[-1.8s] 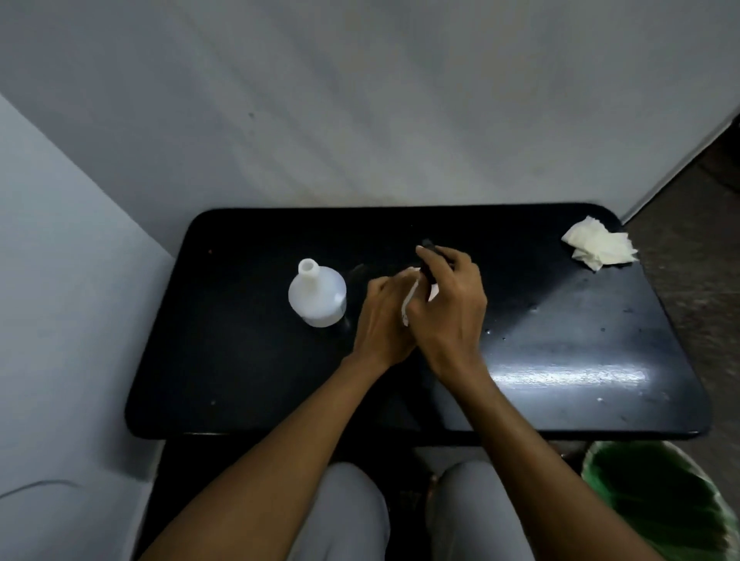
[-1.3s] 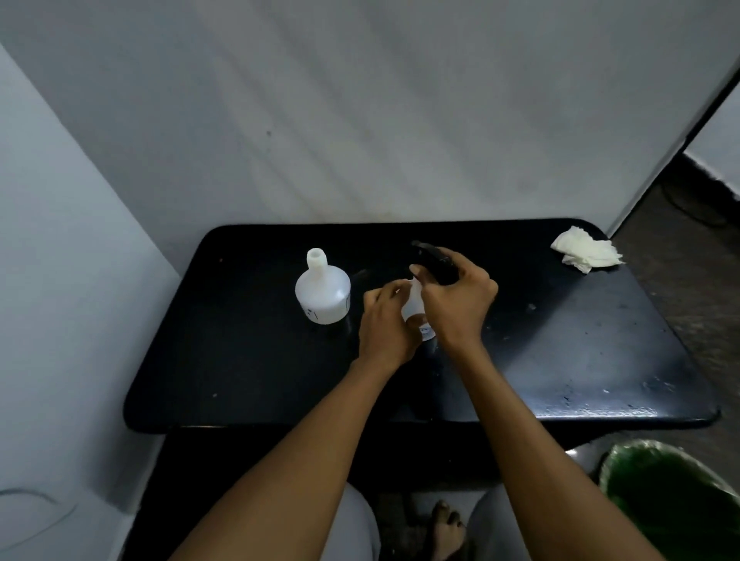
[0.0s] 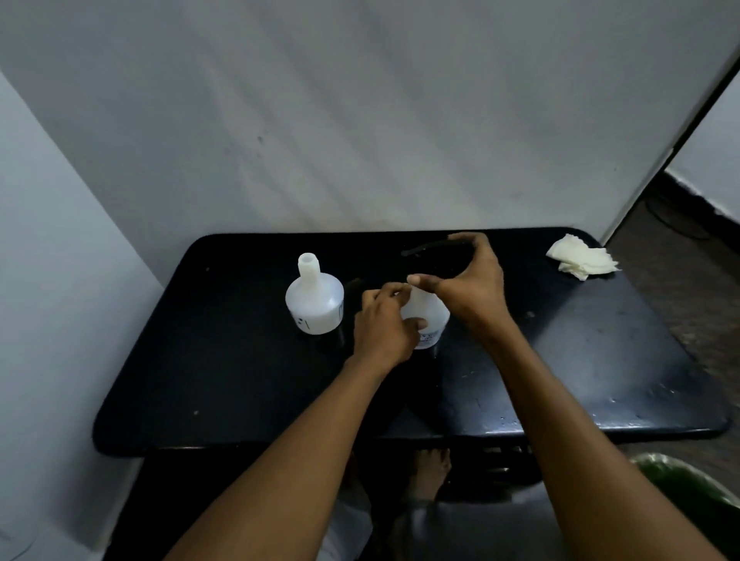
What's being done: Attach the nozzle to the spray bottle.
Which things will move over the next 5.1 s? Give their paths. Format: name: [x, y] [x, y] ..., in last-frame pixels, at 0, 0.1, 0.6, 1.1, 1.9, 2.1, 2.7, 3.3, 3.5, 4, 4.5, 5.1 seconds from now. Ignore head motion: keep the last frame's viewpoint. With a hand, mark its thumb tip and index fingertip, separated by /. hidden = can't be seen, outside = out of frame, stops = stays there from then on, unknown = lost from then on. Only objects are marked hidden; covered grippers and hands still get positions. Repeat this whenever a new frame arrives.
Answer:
black trigger spray nozzle: [442, 251] [442, 251] [455, 246] [447, 238] [504, 195] [520, 175] [507, 160] [376, 186] [381, 175] [340, 211] [330, 258] [343, 261]
white plastic bottle with flower print: [314, 300] [314, 300] [314, 300] [314, 300] [314, 300] [314, 300] [314, 300] [319, 299] [326, 297] [337, 310] [349, 329] [342, 336]
left hand: [422, 318]/[409, 290] [423, 319]/[410, 289] [426, 315]/[412, 287] [418, 316]/[413, 287] [430, 312]/[418, 283] [429, 312]/[417, 281] [390, 300]/[400, 280] [307, 296]/[278, 262] [332, 304]/[306, 275] [344, 317]/[321, 286] [349, 323]/[330, 295] [319, 306]/[330, 278]
right hand: [409, 275]/[449, 238] [403, 271]/[446, 240] [425, 259]/[488, 234] [410, 266]/[445, 258] [467, 221]/[475, 219] [484, 209]/[493, 202] [465, 194]/[480, 176] [351, 213]/[358, 195] [355, 207]/[362, 187] [325, 244]/[334, 235] [318, 291]/[335, 286] [314, 290]/[341, 281]

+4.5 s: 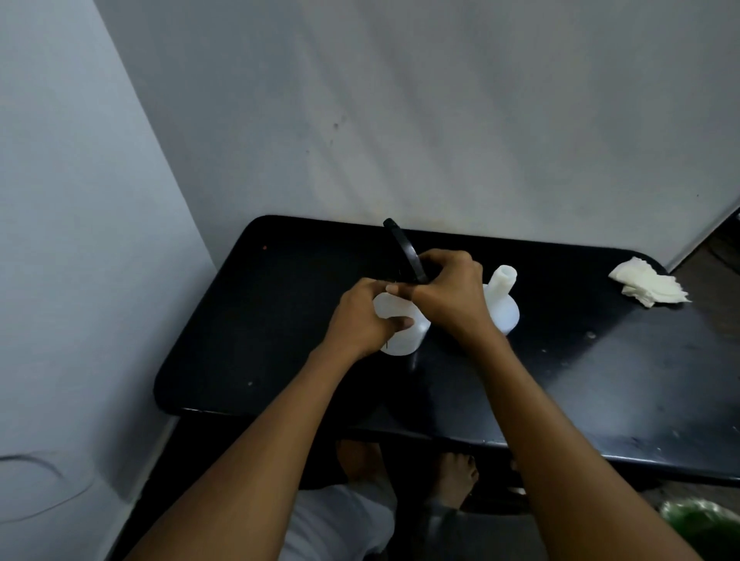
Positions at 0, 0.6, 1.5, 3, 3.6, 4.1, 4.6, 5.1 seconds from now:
black trigger spray nozzle: [406, 250] [418, 254] [414, 255] [419, 257] stops
white plastic bottle with flower print: [402, 324] [400, 330] [403, 335] [407, 334] [410, 335] stops
left hand: [411, 318]/[392, 288] [387, 296]/[403, 269] [413, 284]/[400, 265] [405, 303]/[401, 287] [411, 304]/[405, 292] stops
right hand: [388, 281]/[407, 278] [384, 280]/[411, 274] [411, 295]/[421, 286] [402, 276]/[432, 277] [399, 274]/[414, 272] [398, 279]/[404, 284] [408, 279]/[415, 294] [410, 287]/[414, 296]

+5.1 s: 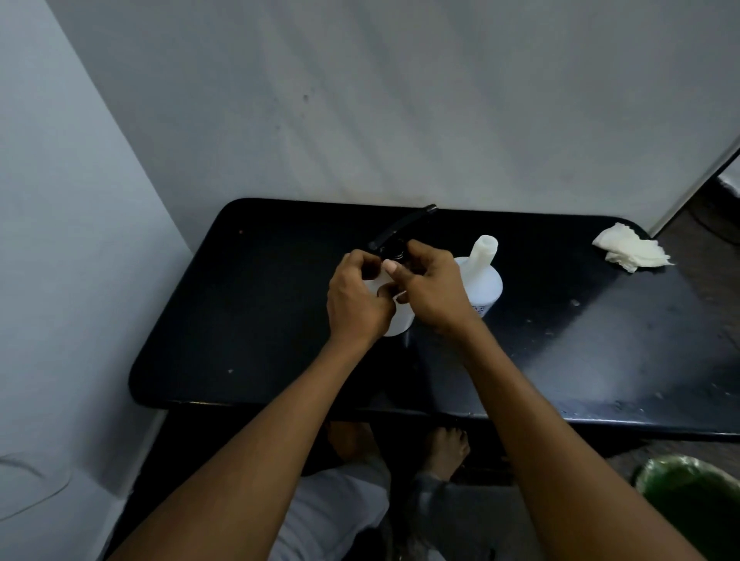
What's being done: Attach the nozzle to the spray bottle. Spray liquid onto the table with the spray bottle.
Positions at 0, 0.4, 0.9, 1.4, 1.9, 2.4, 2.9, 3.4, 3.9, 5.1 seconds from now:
black trigger spray nozzle: [400, 232] [402, 232] [403, 234] [404, 232] [484, 231] [604, 253] [650, 265] [626, 282] [566, 273] [524, 343]
white plastic bottle with flower print: [397, 312] [398, 313] [399, 315] [402, 295] [465, 298] [575, 319] [607, 336] [573, 374] [536, 375] [574, 469]
white plastic bottle with label: [481, 280] [481, 280] [481, 280] [463, 288] [541, 300] [672, 353] [679, 347] [708, 356] stops
left hand: [394, 279]/[382, 266] [391, 280]/[385, 266] [395, 278]/[388, 266] [425, 330]/[386, 268] [483, 329]/[452, 272] [597, 354]/[560, 289] [628, 372]/[593, 301] [612, 414]/[571, 333] [564, 429]/[524, 336] [447, 386]/[452, 358]
right hand: [389, 262]/[393, 272] [382, 262]/[391, 274] [384, 266]/[386, 266] [462, 262]/[479, 222] [567, 275]/[569, 246] [735, 339]/outside [718, 318]/outside [579, 296]/[621, 282] [532, 279]/[527, 263] [515, 304]/[503, 357]

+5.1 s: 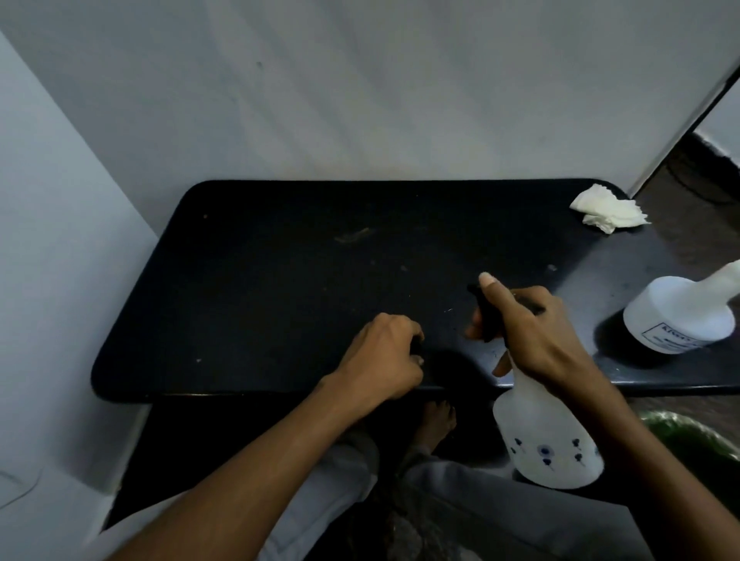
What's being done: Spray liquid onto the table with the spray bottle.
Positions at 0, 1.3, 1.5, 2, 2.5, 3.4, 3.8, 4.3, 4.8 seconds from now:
black trigger spray nozzle: [495, 310] [479, 308] [483, 301] [492, 302] [486, 303] [544, 241] [612, 209] [711, 154] [702, 187]
white plastic bottle with flower print: [546, 433] [543, 428] [542, 418] [532, 422] [534, 423] [540, 346] [582, 297] [661, 234] [666, 260]
left hand: [422, 360]/[427, 331] [427, 359]/[428, 340] [430, 360]/[427, 341] [429, 360]/[428, 337] [428, 362]/[426, 341] [559, 380]/[533, 305] [608, 335]/[549, 266] [600, 330]/[566, 285] [578, 323]/[563, 295]
right hand: [483, 270]/[475, 326] [470, 271]/[465, 319] [475, 269]/[462, 305] [487, 268]/[464, 299] [481, 270]/[461, 303] [529, 216]/[518, 236] [590, 231]/[614, 230] [701, 184]/[711, 169] [707, 205]/[726, 181]

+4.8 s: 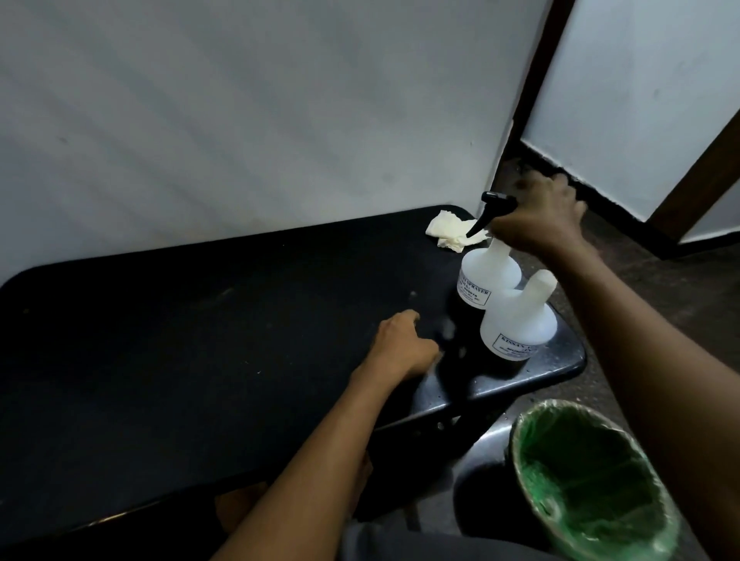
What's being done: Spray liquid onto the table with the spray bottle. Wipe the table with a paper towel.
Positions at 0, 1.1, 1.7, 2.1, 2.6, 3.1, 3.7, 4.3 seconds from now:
white paper towel: [452, 229] [451, 225] [425, 208] [372, 253] [342, 327] [341, 336] [361, 370] [263, 352]
left hand: [432, 346]/[421, 320] [388, 325]/[401, 307] [392, 322]/[405, 306] [359, 301]/[352, 280] [338, 311]/[337, 299] [311, 309]/[314, 293] [225, 346]/[244, 329] [108, 386]/[101, 353]
right hand: [503, 223]/[513, 201] [419, 246]/[430, 239] [417, 238]/[439, 198] [383, 271]/[395, 241] [365, 327]/[345, 312] [362, 333]/[352, 337] [379, 346]/[364, 329] [231, 336]/[279, 307]

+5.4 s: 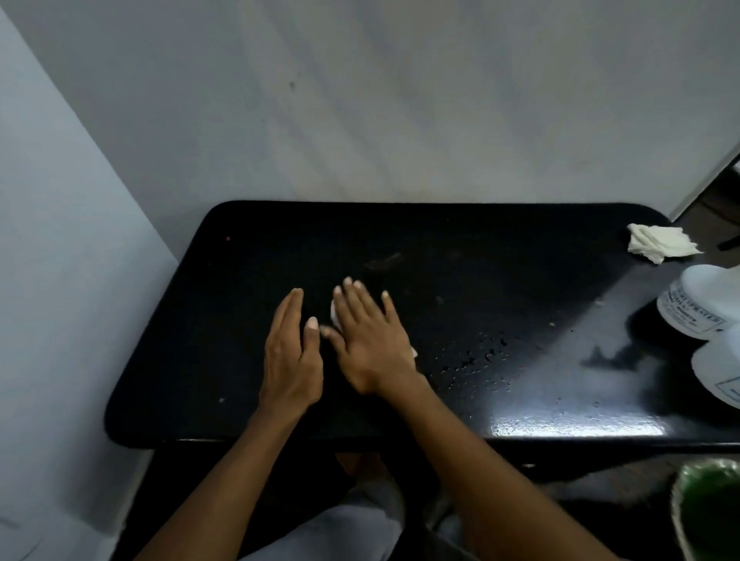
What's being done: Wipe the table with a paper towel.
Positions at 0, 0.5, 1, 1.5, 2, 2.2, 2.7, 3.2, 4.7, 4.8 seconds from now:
white paper towel: [364, 330] [445, 256] [396, 305] [307, 296] [352, 355] [355, 360] [351, 331] [389, 336] [490, 317] [407, 335]
left hand: [310, 318]/[298, 289] [318, 313]/[302, 283] [305, 324]/[292, 285] [287, 327]/[268, 284] [292, 331]/[291, 297] [292, 332]/[294, 299] [287, 332]/[295, 303] [280, 333]/[288, 306] [371, 343]/[369, 312] [373, 339]/[370, 311]
right hand: [327, 324]/[342, 287] [421, 246]/[449, 230] [390, 308]/[395, 275] [269, 287]/[274, 256] [389, 389]/[384, 381] [377, 356]/[367, 361] [343, 359]/[342, 319] [384, 357]/[393, 312] [459, 323]/[505, 304] [389, 355]/[417, 312]

